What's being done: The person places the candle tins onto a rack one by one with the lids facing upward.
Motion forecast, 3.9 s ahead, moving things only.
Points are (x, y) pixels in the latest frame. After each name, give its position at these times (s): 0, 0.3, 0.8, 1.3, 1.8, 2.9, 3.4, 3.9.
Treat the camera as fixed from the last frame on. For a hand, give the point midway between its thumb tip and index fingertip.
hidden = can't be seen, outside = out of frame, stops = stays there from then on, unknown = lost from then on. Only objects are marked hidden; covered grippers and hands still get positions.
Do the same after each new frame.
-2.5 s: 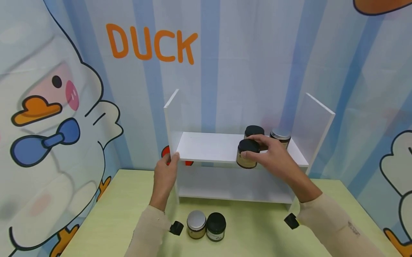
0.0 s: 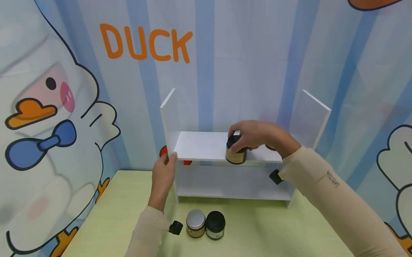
black-lidded candle jar with tan label: (236, 150) (236, 150) (236, 149) (233, 147) (231, 145) (228, 143) (227, 141) (227, 139)
right hand: (227, 145) (227, 145) (225, 145) (223, 142) (221, 139) (218, 137) (218, 135) (218, 133)

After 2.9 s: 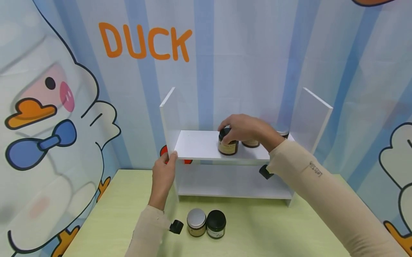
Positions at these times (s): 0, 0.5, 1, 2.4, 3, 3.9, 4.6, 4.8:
right hand: (218, 136) (218, 134) (218, 132) (218, 130) (219, 129) (218, 128) (224, 125) unknown

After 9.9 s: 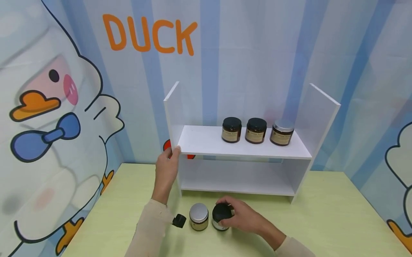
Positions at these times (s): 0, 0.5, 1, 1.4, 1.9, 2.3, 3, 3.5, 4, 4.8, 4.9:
black-lidded candle jar with white label: (222, 217) (222, 217) (222, 217) (223, 217) (224, 215) (225, 211) (229, 200) (229, 194) (230, 186) (227, 177) (227, 176)
right hand: (216, 206) (216, 206) (216, 207) (217, 207) (218, 205) (218, 201) (222, 189) (223, 184) (224, 178) (222, 169) (222, 168)

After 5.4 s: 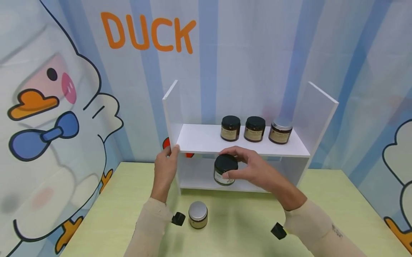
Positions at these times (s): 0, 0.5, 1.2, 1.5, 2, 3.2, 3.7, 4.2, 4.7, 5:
black-lidded candle jar with white label: (225, 170) (226, 163) (226, 154) (226, 153) (224, 148) (223, 144) (219, 142) (217, 140) (214, 139) (212, 137)
right hand: (220, 163) (221, 156) (222, 146) (221, 144) (220, 141) (217, 136) (214, 134) (210, 132) (207, 130) (205, 130)

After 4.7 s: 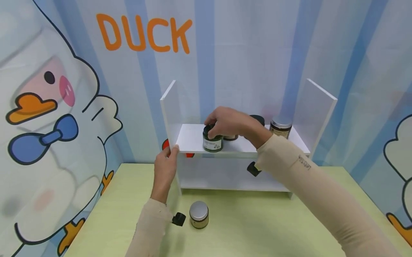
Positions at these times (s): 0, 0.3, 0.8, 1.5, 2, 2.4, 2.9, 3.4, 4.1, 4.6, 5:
black-lidded candle jar with white label: (213, 138) (210, 137) (208, 135) (207, 133) (206, 132) (207, 131) stops
right hand: (206, 130) (204, 130) (201, 127) (201, 126) (200, 124) (200, 123) (201, 122) (200, 123) (200, 123) (201, 120) (204, 121)

